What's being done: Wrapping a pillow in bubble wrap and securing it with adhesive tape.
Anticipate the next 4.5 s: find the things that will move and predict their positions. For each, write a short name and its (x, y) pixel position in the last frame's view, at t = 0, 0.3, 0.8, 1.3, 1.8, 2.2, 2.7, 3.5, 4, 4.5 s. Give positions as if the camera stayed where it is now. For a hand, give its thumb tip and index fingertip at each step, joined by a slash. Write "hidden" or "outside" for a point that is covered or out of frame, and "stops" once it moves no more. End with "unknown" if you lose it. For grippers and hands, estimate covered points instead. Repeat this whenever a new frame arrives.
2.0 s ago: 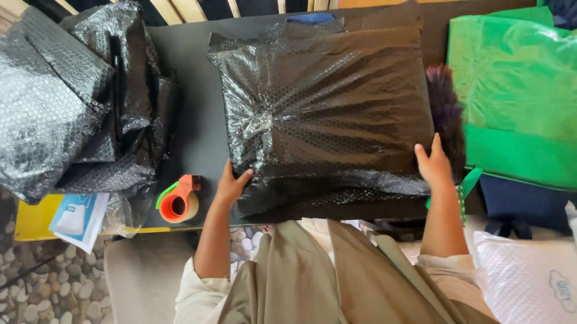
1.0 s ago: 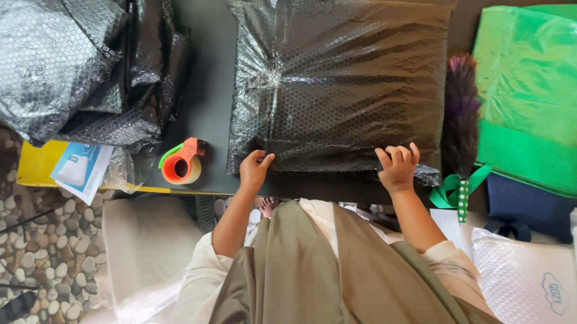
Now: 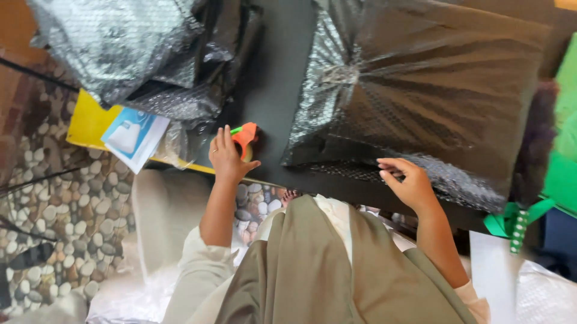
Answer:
orange and green tape dispenser: (242, 142) (246, 153) (280, 191) (290, 198) (283, 195) (290, 192) (289, 199) (286, 203) (253, 232) (186, 266)
strip of clear tape: hidden hidden hidden hidden hidden hidden (306, 152) (289, 160) (285, 170) (194, 175)
left hand: (257, 164)/(228, 127) (254, 169)/(231, 137) (291, 217)/(260, 171) (311, 231)/(289, 208) (296, 218)/(284, 220) (299, 227)/(286, 220) (281, 233)/(281, 231) (278, 233)/(277, 233) (244, 270)/(252, 251) (176, 293)/(180, 274)
right hand: (385, 173)/(381, 161) (323, 157)/(320, 143) (283, 175)/(278, 163) (294, 178)/(297, 181) (289, 180)/(295, 179) (300, 171)/(300, 167) (315, 128)/(315, 123) (286, 150)/(292, 151) (285, 172)/(290, 169) (193, 184)/(199, 169)

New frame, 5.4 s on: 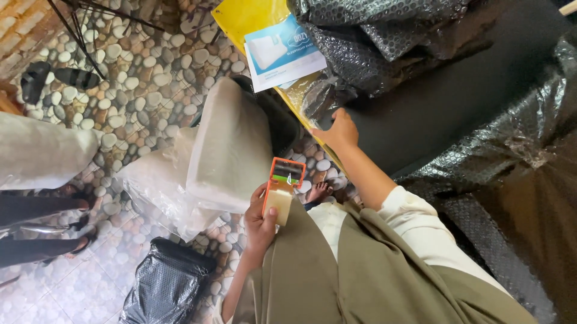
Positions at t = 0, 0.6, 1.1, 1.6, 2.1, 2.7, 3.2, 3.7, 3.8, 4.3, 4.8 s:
orange and green tape dispenser: (282, 191) (352, 223) (365, 239) (369, 241) (375, 245) (380, 239) (371, 239) (351, 232) (344, 231) (296, 233) (289, 230)
strip of clear tape: hidden hidden hidden hidden hidden (408, 241) (413, 206) (380, 198) (362, 196) (332, 153) (324, 145)
left hand: (276, 208)/(282, 202) (338, 236)/(334, 234) (353, 250)/(341, 251) (364, 251)/(344, 254) (375, 262)/(352, 258) (384, 273)/(366, 257) (365, 262)/(356, 256) (339, 253)/(321, 253) (331, 253)/(318, 255) (289, 251)/(286, 248) (284, 248)/(280, 252)
right hand: (314, 133)/(333, 120) (383, 203)/(367, 203) (401, 223)/(396, 222) (409, 232)/(412, 231) (414, 251)/(415, 235) (423, 236)/(439, 223) (434, 199)/(450, 179) (377, 196)/(382, 178) (363, 202)/(367, 187) (329, 155)/(338, 138) (323, 146)/(335, 124)

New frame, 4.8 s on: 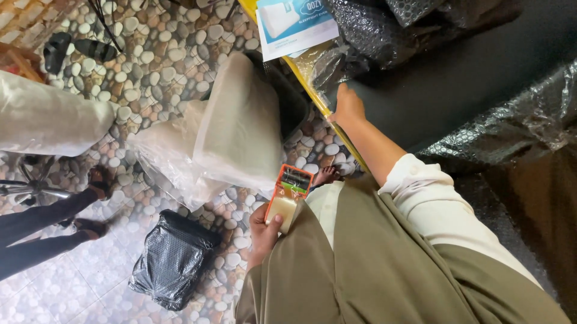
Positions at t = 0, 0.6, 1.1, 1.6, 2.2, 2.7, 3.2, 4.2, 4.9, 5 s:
orange and green tape dispenser: (288, 197) (327, 201) (340, 204) (343, 200) (345, 201) (348, 200) stops
left hand: (280, 214)/(277, 218) (320, 219)/(304, 221) (335, 223)/(318, 222) (336, 220)/(316, 221) (336, 219)/(317, 219) (344, 219)/(327, 217) (353, 215)/(332, 217) (353, 220)/(331, 217) (351, 223)/(336, 219) (352, 224)/(336, 220)
right hand: (328, 120)/(342, 97) (351, 173)/(336, 173) (378, 188)/(367, 183) (385, 192)/(377, 178) (382, 197)/(371, 180) (374, 193)/(372, 185) (383, 185)/(387, 183) (396, 198)/(391, 172) (392, 195)/(393, 191) (402, 195)/(402, 192)

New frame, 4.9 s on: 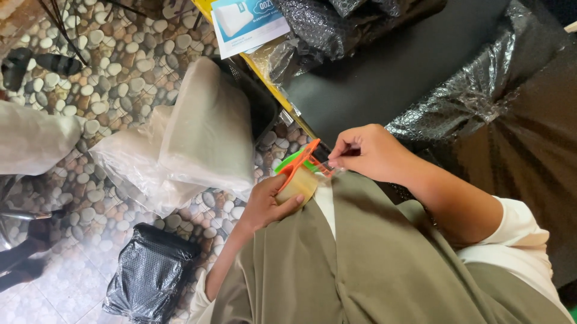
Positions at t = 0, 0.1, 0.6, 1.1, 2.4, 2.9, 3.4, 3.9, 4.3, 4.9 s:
orange and green tape dispenser: (301, 176) (301, 174) (305, 178) (275, 182) (288, 183) (307, 179) (304, 172) (306, 172) (305, 175) (280, 181)
strip of clear tape: (326, 173) (330, 170) (339, 149) (323, 159) (302, 123) stops
strip of clear tape: hidden hidden hidden hidden hidden hidden (333, 173) (355, 157) (340, 148) (323, 158)
left hand: (301, 198)/(288, 196) (303, 198)/(287, 196) (295, 203)/(274, 204) (272, 206)/(266, 215) (280, 203)/(266, 209) (301, 199)/(282, 202) (306, 195)/(286, 196) (308, 200)/(292, 197) (298, 199)/(278, 196) (275, 202)/(271, 205)
right hand: (334, 164)/(335, 161) (343, 163)/(342, 160) (345, 137)/(345, 131) (325, 153)/(325, 151) (310, 122)/(301, 112) (329, 154)/(325, 153) (344, 172)/(347, 167) (373, 152)/(371, 144) (346, 141)/(344, 132) (327, 155)/(326, 150)

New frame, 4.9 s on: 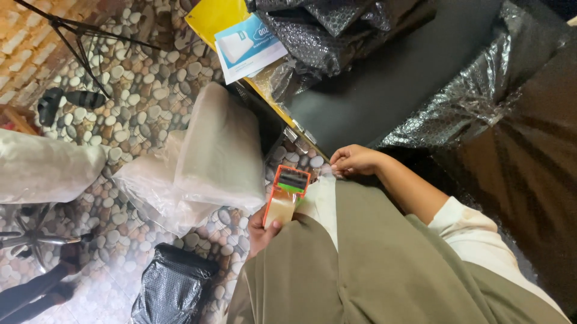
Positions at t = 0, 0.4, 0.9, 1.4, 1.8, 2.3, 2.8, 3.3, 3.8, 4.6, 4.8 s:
orange and green tape dispenser: (285, 196) (289, 192) (291, 195) (295, 194) (294, 193) (302, 193) (306, 191) (306, 192) (304, 191) (306, 183) (305, 186)
strip of clear tape: (328, 171) (318, 151) (319, 153) stops
strip of clear tape: hidden hidden hidden hidden hidden hidden hidden hidden hidden (330, 182) (352, 159)
left hand: (281, 217)/(278, 220) (282, 214)/(277, 217) (286, 219)/(272, 225) (289, 218)/(273, 222) (289, 218)/(272, 222) (295, 214)/(276, 217) (300, 213)/(280, 216) (304, 214)/(284, 217) (303, 211)/(286, 215) (312, 199)/(302, 199) (304, 201)/(294, 203)
right hand: (333, 167)/(332, 162) (322, 155)/(319, 144) (323, 153)/(332, 137) (323, 150)/(325, 142) (327, 150)/(329, 131) (331, 149)/(311, 150) (334, 174)/(323, 170) (329, 172)/(333, 172) (328, 189)/(329, 171) (343, 177)/(346, 178) (370, 147)/(373, 149)

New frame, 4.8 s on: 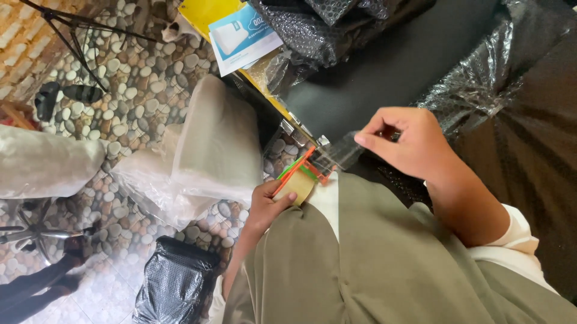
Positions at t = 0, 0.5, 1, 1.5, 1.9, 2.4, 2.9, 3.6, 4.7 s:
orange and green tape dispenser: (298, 178) (291, 182) (293, 182) (274, 185) (265, 195) (312, 214) (354, 236) (370, 239) (361, 231)
strip of clear tape: (343, 150) (336, 137) (329, 143) (330, 154) (333, 162) (337, 156) (350, 166) stops
left hand: (297, 193)/(287, 196) (278, 197)/(271, 200) (278, 200)/(277, 204) (262, 206)/(267, 209) (249, 213)/(252, 220) (301, 233)/(295, 240) (343, 250)/(327, 255) (364, 256)/(341, 260) (365, 251)/(350, 253)
right hand: (362, 138)/(364, 139) (344, 119)/(351, 121) (325, 129)/(333, 131) (338, 151)/(344, 148) (335, 157)/(340, 156) (337, 160)/(355, 135) (391, 211)/(375, 210) (398, 218)/(400, 218) (404, 229)/(405, 225)

